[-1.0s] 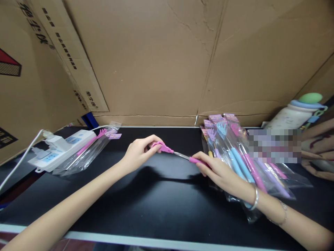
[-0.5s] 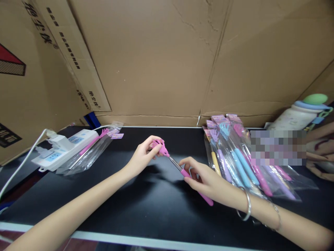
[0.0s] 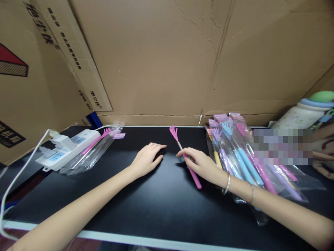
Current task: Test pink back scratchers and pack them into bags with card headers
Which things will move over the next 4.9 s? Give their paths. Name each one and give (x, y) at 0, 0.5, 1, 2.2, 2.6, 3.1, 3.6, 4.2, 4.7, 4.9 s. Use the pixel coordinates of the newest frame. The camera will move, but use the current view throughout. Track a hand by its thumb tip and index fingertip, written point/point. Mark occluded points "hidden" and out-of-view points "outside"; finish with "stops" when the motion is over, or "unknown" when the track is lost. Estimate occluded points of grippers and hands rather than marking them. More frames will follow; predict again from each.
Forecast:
clear plastic bag: (98, 151) (98, 151) (98, 151) (113, 147) (133, 152) (135, 152) (139, 166) (168, 183) (176, 184) (176, 184)
small pink header card: (119, 135) (119, 135) (119, 135) (135, 140) (152, 147) (152, 146) (156, 149) (175, 157) (171, 150) (170, 150)
left hand: (162, 155)/(166, 147) (163, 157)/(168, 153) (163, 158)/(168, 153) (134, 141)/(134, 137) (148, 148)/(152, 143) (143, 145)/(144, 138) (146, 153)/(145, 147) (166, 163)/(170, 155) (164, 157)/(166, 150) (163, 156)/(164, 150)
right hand: (185, 158)/(178, 157) (183, 159)/(181, 157) (182, 158)/(181, 156) (206, 169)/(204, 171) (206, 169)/(204, 171) (209, 165)/(205, 166) (209, 165)/(208, 167) (201, 174)/(192, 172) (190, 206)/(176, 189) (191, 205)/(176, 188)

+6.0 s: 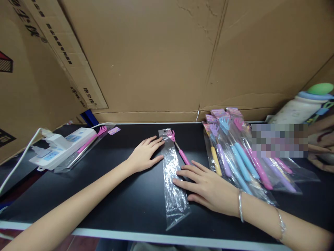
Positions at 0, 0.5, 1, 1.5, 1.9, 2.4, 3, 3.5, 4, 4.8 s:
pink back scratcher: (183, 155) (183, 155) (183, 154) (190, 154) (192, 145) (194, 144) (196, 142) (194, 138) (207, 119) (217, 159)
clear plastic bag: (173, 176) (173, 177) (174, 176) (170, 168) (170, 168) (169, 167) (170, 159) (168, 151) (165, 145) (165, 145)
left hand: (163, 156)/(165, 141) (162, 153)/(164, 141) (168, 163)/(173, 160) (168, 164)/(175, 156) (171, 172)/(182, 168) (176, 192)/(179, 184) (169, 167)/(176, 170) (172, 173)/(169, 169) (166, 161)/(167, 161) (168, 159)/(169, 161)
right hand: (188, 196)/(173, 183) (187, 198)/(173, 183) (192, 174)/(189, 172) (199, 165)/(194, 166) (203, 149)/(199, 155) (201, 151)/(202, 157) (202, 151)/(202, 154) (203, 152)/(200, 149) (221, 136)/(216, 132) (243, 139)/(243, 139)

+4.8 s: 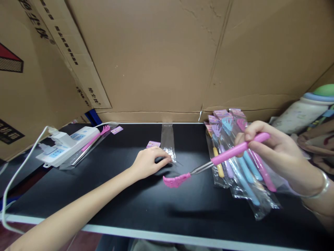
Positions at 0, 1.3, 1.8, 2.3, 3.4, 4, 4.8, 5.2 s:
pink back scratcher: (219, 159) (211, 170) (205, 197) (201, 193) (187, 155) (182, 155) (182, 151) (181, 153)
clear plastic bag: (168, 145) (169, 146) (170, 147) (164, 145) (138, 147) (148, 150) (161, 150) (162, 153)
left hand: (170, 158)/(171, 161) (166, 165)/(176, 159) (166, 167)/(180, 162) (169, 167)/(178, 160) (166, 162)/(167, 149) (172, 165)/(175, 151) (196, 163)/(196, 146) (175, 155)/(182, 148)
right hand: (246, 139)/(246, 140) (234, 171)/(250, 184) (237, 227)/(249, 247) (224, 218)/(224, 232) (205, 157)/(199, 155) (203, 159)/(195, 157) (203, 155)/(198, 153) (202, 154)/(200, 153)

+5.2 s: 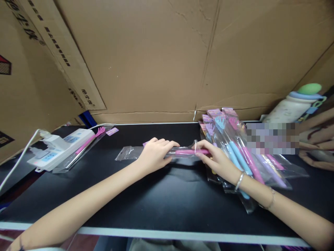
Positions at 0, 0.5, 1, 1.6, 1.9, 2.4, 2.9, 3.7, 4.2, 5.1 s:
pink back scratcher: (175, 151) (168, 148) (164, 153) (160, 152) (157, 151) (154, 150) (160, 142) (174, 150) (174, 154) (174, 154)
clear plastic bag: (158, 153) (156, 150) (159, 154) (157, 153) (155, 151) (154, 151) (160, 141) (174, 153) (173, 159) (173, 154)
left hand: (170, 154)/(177, 147) (166, 150)/(171, 146) (173, 154)/(176, 149) (169, 154)/(173, 149) (165, 151)/(168, 147) (166, 152)/(169, 148) (179, 143)/(175, 134) (182, 158)/(179, 153) (170, 171)/(177, 167) (166, 187)/(175, 164)
right hand: (196, 152)/(194, 151) (198, 147)/(200, 145) (192, 155)/(196, 153) (191, 161)/(184, 153) (193, 160)/(184, 150) (190, 167)/(181, 150) (184, 139)/(188, 139) (185, 172)/(186, 177) (182, 184)/(185, 188) (181, 180)/(180, 180)

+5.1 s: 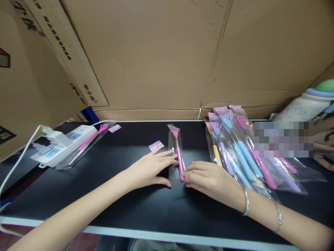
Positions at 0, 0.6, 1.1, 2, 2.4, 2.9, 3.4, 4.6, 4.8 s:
left hand: (170, 188)/(180, 165) (181, 177)/(174, 178) (176, 175)/(174, 174) (177, 177)/(177, 173) (179, 177)/(178, 173) (176, 171)/(169, 171) (176, 172)/(175, 170) (179, 178)/(174, 169) (182, 183)/(173, 169)
right hand: (187, 181)/(186, 181) (185, 177)/(185, 178) (187, 171)/(184, 170) (188, 169)/(187, 172) (188, 169)/(187, 170) (186, 168)/(184, 167) (184, 168)/(183, 171) (183, 172)/(183, 174) (182, 172)/(182, 175)

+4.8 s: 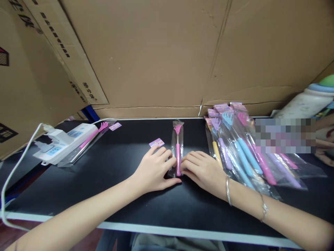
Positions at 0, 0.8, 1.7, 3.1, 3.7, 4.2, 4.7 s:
left hand: (182, 179)/(173, 166) (177, 167)/(171, 173) (176, 173)/(178, 162) (180, 179)/(173, 183) (177, 178)/(176, 179) (179, 182)/(173, 179) (179, 182)/(173, 180)
right hand: (183, 168)/(183, 171) (189, 164)/(182, 159) (187, 173)/(179, 164) (190, 176)/(186, 177) (190, 179)/(187, 182) (192, 180)/(188, 183) (191, 181)/(190, 184)

